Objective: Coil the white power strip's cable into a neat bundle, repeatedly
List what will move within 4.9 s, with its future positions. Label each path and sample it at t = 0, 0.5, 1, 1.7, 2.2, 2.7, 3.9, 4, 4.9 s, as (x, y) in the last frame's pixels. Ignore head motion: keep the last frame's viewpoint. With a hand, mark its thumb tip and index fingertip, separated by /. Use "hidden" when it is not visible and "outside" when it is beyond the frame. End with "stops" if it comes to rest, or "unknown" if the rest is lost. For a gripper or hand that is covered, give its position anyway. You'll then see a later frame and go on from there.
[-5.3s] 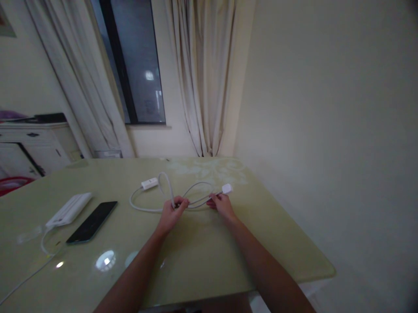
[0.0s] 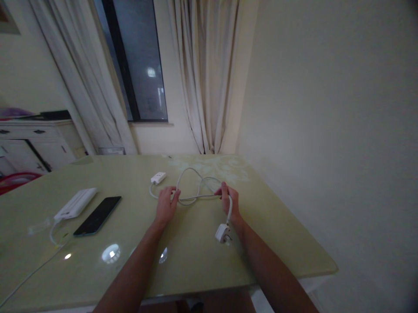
white power strip with cable: (158, 177) (158, 178) (157, 178) (158, 178) (158, 178) (158, 179) (182, 199) (185, 196) (183, 194)
left hand: (179, 191)/(178, 192) (202, 209)/(203, 208) (202, 205)/(201, 203) (166, 193)/(164, 186) (168, 193)/(166, 187) (172, 199)/(171, 200) (162, 191)/(165, 186) (183, 195)/(186, 191) (185, 196)/(187, 186)
right hand: (224, 183)/(216, 194) (217, 190)/(212, 184) (211, 191)/(213, 181) (210, 190)/(209, 192) (213, 187)/(212, 185) (255, 177)/(251, 175) (223, 185)/(221, 182) (215, 188)/(214, 185) (181, 235)/(173, 218)

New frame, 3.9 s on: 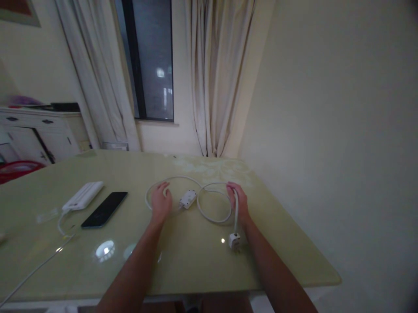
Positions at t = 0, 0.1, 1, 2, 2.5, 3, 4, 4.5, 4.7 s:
white power strip with cable: (188, 199) (191, 196) (191, 194) (184, 196) (187, 198) (186, 198) (188, 195) (184, 188) (183, 187)
left hand: (168, 189)/(171, 185) (189, 195)/(192, 192) (191, 196)/(193, 187) (182, 191)/(182, 193) (186, 197)/(188, 195) (186, 198)/(188, 196) (185, 205)/(187, 189) (186, 197)/(179, 185) (186, 195)/(178, 183)
right hand: (229, 188)/(227, 186) (222, 191)/(220, 187) (188, 234)/(181, 217) (225, 196)/(227, 194) (224, 192)/(227, 191) (205, 202)/(202, 186) (240, 178)/(238, 180) (262, 180)/(259, 183) (269, 174)/(267, 178)

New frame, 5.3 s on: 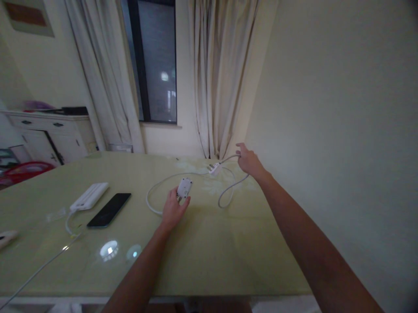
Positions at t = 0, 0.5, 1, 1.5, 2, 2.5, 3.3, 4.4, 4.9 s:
white power strip with cable: (185, 188) (184, 187) (181, 186) (179, 182) (204, 192) (208, 193) (215, 189) (202, 197) (193, 204)
left hand: (188, 196)/(180, 187) (186, 196)/(180, 189) (184, 196)/(178, 187) (183, 192)/(178, 185) (198, 202)/(196, 190) (196, 200)/(196, 197) (197, 199)/(199, 190) (205, 211)/(209, 202) (191, 198)/(194, 197)
right hand: (236, 156)/(233, 148) (265, 137)/(266, 137) (290, 110)/(283, 119) (223, 171)/(219, 176) (200, 200)/(196, 201) (200, 200)/(197, 207) (214, 191)/(205, 201) (212, 192)/(202, 211) (191, 219)/(191, 217)

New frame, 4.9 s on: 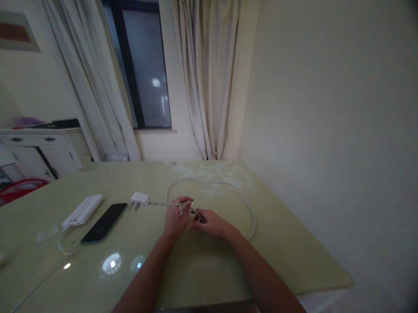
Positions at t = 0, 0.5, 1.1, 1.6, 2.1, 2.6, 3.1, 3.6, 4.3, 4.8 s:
white power strip with cable: (191, 209) (187, 223) (205, 227) (217, 236) (222, 235) (226, 236) (238, 211) (244, 204) (228, 218) (225, 229)
left hand: (189, 202)/(192, 201) (182, 194)/(181, 198) (189, 198)/(196, 200) (144, 191)/(148, 199) (142, 191)/(148, 197) (154, 190)/(160, 194) (140, 193)/(148, 194) (137, 196)/(142, 195) (172, 198)/(172, 202) (195, 212)/(196, 207)
right hand: (190, 224)/(190, 222) (203, 201)/(206, 205) (197, 208)/(199, 218) (204, 220)/(208, 227) (208, 220)/(209, 224) (206, 208)/(206, 212) unknown

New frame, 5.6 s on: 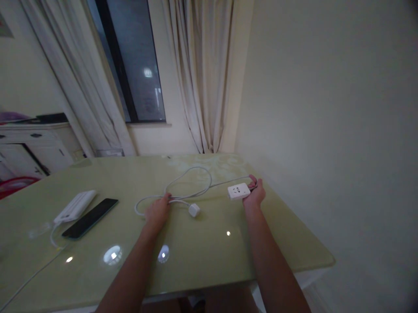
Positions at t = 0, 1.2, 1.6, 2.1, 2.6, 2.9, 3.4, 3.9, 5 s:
white power strip with cable: (239, 191) (213, 200) (207, 200) (194, 198) (183, 198) (181, 198) (185, 188) (165, 200) (169, 221)
left hand: (168, 202)/(170, 197) (176, 191)/(181, 193) (187, 196)/(191, 202) (187, 197)/(189, 200) (184, 200)/(182, 200) (185, 200)/(184, 194) (192, 202)/(196, 212) (189, 199)/(187, 187) (197, 213)/(202, 196)
right hand: (260, 177)/(251, 176) (228, 180)/(227, 181) (223, 184)/(222, 192) (210, 191)/(214, 199) (193, 206)/(193, 203) (193, 200)/(192, 202) (199, 194)/(200, 196) (199, 196)/(199, 196) (198, 196)/(196, 202)

